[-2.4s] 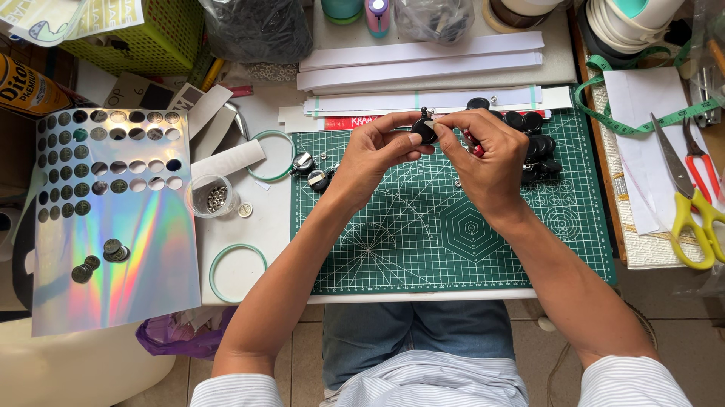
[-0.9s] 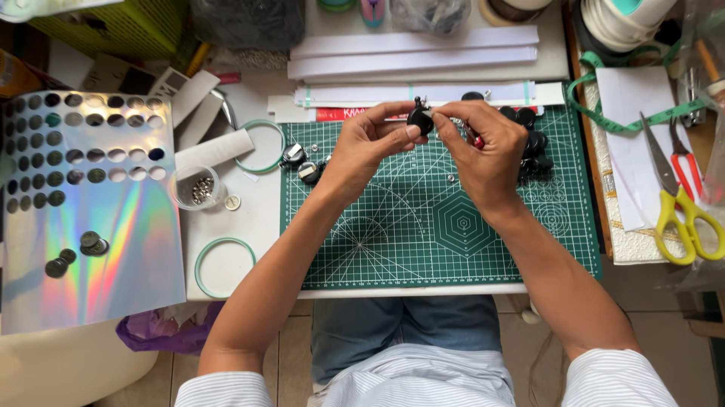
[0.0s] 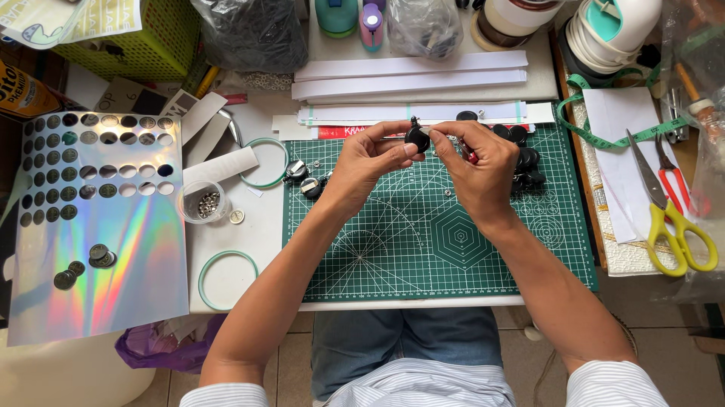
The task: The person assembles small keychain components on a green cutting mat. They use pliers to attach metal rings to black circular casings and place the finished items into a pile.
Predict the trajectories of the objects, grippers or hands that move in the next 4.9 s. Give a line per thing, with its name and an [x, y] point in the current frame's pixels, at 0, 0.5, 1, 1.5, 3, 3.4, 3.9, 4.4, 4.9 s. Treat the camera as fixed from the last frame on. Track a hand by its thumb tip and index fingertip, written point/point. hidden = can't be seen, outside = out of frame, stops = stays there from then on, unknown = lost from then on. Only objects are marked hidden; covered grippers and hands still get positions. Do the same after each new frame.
left hand: [412, 148]/[415, 127] [409, 151]/[412, 127] [406, 147]/[412, 128] [405, 146]/[411, 129] [406, 146]/[415, 134] [406, 144]/[414, 133] [405, 143]/[412, 132] [404, 142]/[412, 133] [398, 137]/[412, 132]

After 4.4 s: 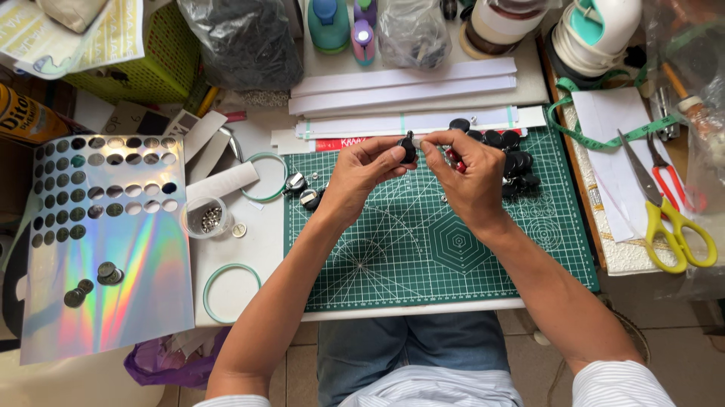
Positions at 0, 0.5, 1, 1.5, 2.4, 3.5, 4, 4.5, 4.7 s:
black round badge reel: [408, 150] [405, 146] [399, 145] [390, 148] [466, 183] hidden hidden hidden hidden
small red-handled pliers: [457, 161] [456, 158] [463, 158] [460, 155] [360, 259] [421, 222] [417, 220] [405, 204] [395, 206]
small pale round disc: hidden hidden hidden hidden [336, 230] [386, 190] [378, 193] [334, 191] [228, 194]
left hand: [399, 151]/[408, 142] [394, 147]/[408, 141] [386, 142]/[402, 137] [379, 139]/[396, 127] [448, 193]/[459, 175] [345, 177]/[356, 185] [368, 197]/[371, 196] [320, 196]/[322, 191] [226, 202]/[225, 199]
right hand: [424, 143]/[424, 138] [426, 141]/[427, 136] [430, 140]/[434, 136] [430, 136]/[435, 123] [346, 237]/[345, 217] [387, 197]/[398, 180] [381, 205]/[391, 185] [378, 194]/[381, 178] [375, 193]/[377, 185]

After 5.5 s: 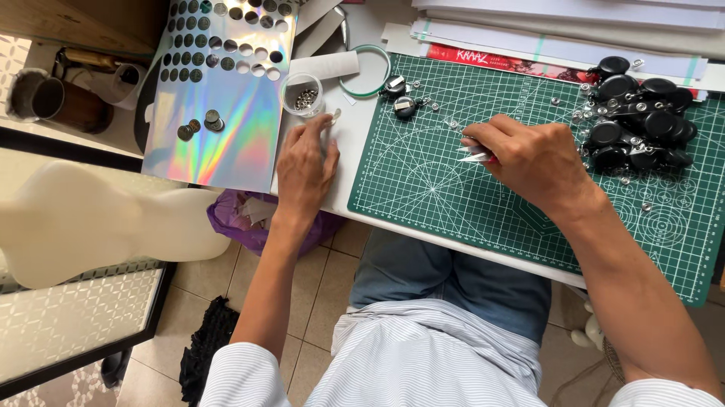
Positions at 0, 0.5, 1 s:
small pale round disc: [335, 115] [340, 136] [339, 145]
left hand: [333, 142]/[329, 117] [332, 136]/[325, 135] [336, 144]/[327, 146]

